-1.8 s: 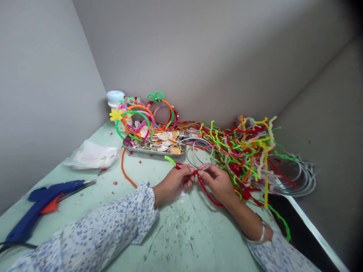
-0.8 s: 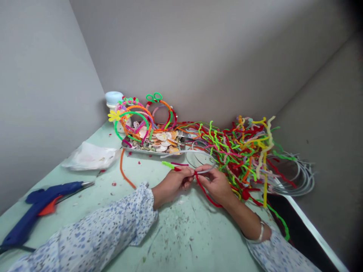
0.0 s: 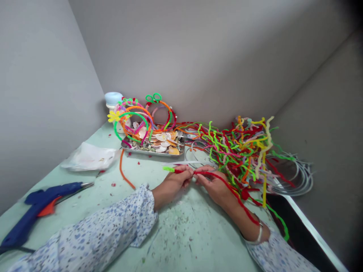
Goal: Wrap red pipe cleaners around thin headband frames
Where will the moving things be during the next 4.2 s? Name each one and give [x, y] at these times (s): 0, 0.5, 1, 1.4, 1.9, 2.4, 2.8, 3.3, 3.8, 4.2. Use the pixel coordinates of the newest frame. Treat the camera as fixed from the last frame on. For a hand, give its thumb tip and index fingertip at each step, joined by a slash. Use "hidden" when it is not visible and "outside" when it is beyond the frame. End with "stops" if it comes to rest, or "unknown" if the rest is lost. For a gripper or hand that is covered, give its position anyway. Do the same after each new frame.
thin white headband frame with green tip: [199, 162] [198, 178] [198, 176] [196, 174] [202, 186] [202, 192] [203, 194] [197, 169] [197, 170] [196, 174]
red pipe cleaner: [225, 181] [222, 176] [222, 175] [220, 175] [220, 169] [219, 165] [219, 163] [211, 155] [210, 158] [210, 159]

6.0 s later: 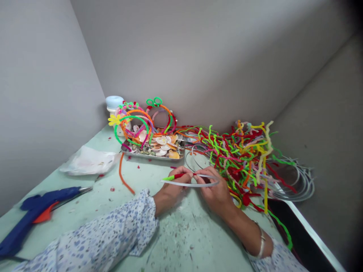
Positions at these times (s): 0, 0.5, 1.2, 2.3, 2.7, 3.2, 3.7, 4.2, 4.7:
thin white headband frame with green tip: [196, 186] [197, 185] [197, 188] [199, 192] [201, 194] [199, 184] [195, 180] [186, 158] [193, 165]
red pipe cleaner: [192, 173] [191, 172] [182, 175] [183, 176] [183, 176] [183, 175] [202, 185] [204, 185] [204, 192]
left hand: [193, 175]/[190, 178] [194, 174]/[192, 177] [193, 175]/[191, 178] [193, 174]/[191, 177] [192, 173]/[191, 177] [194, 173]/[195, 176] [191, 169]/[192, 174] [187, 166]/[187, 170] [190, 168]/[189, 176]
right hand: [198, 176]/[195, 175] [198, 175]/[196, 176] [198, 176]/[196, 178] [196, 174]/[195, 180] [196, 173]/[196, 179] [196, 172]/[196, 181] [195, 173]/[193, 183] [197, 175]/[189, 176] [196, 174]/[193, 174]

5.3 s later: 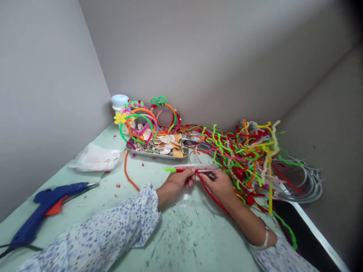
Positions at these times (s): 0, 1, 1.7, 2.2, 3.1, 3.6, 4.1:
thin white headband frame with green tip: [199, 165] [195, 158] [198, 172] [200, 178] [202, 179] stops
red pipe cleaner: [211, 196] [219, 197] [221, 178] [219, 170] [219, 166] [217, 163] [217, 162]
left hand: [195, 169]/[196, 177] [197, 173]/[194, 176] [198, 175]/[195, 178] [201, 176]/[197, 179] [199, 176]/[196, 179] stops
right hand: [201, 173]/[198, 172] [201, 175]/[199, 175] [200, 175]/[200, 178] [200, 176]/[203, 177] [202, 175]/[203, 178] stops

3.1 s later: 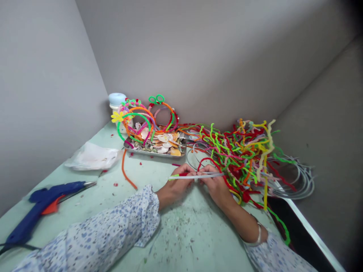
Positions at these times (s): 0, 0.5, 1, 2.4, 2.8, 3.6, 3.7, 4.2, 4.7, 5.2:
thin white headband frame with green tip: [200, 177] [199, 174] [200, 174] [200, 183] [194, 163] [194, 157] [194, 157] [194, 155] [196, 161] [196, 172]
red pipe cleaner: [216, 164] [214, 162] [214, 160] [213, 160] [205, 152] [202, 156] [202, 157] [205, 159] [200, 171] [199, 170]
right hand: [199, 173]/[201, 176] [199, 172]/[200, 177] [199, 173]/[200, 178] [200, 171]/[200, 178] [196, 174]/[195, 169] [197, 173]/[194, 170] stops

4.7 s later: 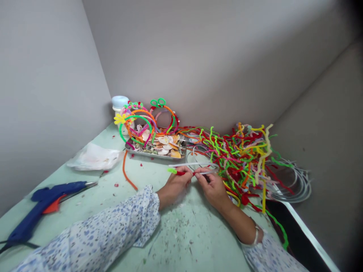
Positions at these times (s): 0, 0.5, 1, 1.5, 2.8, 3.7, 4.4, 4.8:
thin white headband frame with green tip: [196, 163] [196, 174] [197, 176] [197, 175] [199, 182] [199, 181] [188, 160] [187, 156]
red pipe cleaner: [200, 173] [198, 172] [199, 173] [206, 179] [184, 174] [186, 174] [200, 179] [200, 190]
left hand: [192, 176]/[190, 179] [194, 176]/[190, 178] [193, 175]/[191, 177] [193, 176]/[192, 178] [193, 174]/[192, 177] [193, 175]/[192, 177] [189, 169]/[186, 172] [188, 172]/[187, 174]
right hand: [197, 174]/[195, 174] [198, 174]/[194, 173] [199, 175]/[194, 173] [199, 174]/[196, 174] [199, 173]/[196, 175] [200, 172]/[197, 177] [213, 170]/[208, 164] [202, 174]/[198, 171]

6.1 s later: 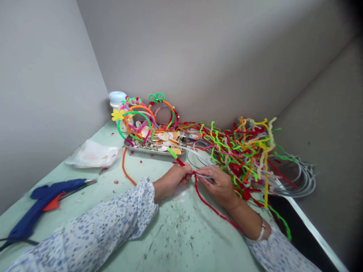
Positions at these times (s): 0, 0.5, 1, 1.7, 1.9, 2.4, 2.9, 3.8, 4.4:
thin white headband frame with green tip: [194, 152] [195, 150] [196, 157] [194, 157] [194, 157] [196, 166] [199, 175] [201, 177] [204, 184]
red pipe cleaner: [209, 206] [218, 199] [222, 179] [222, 176] [220, 174] [216, 169] [215, 164] stops

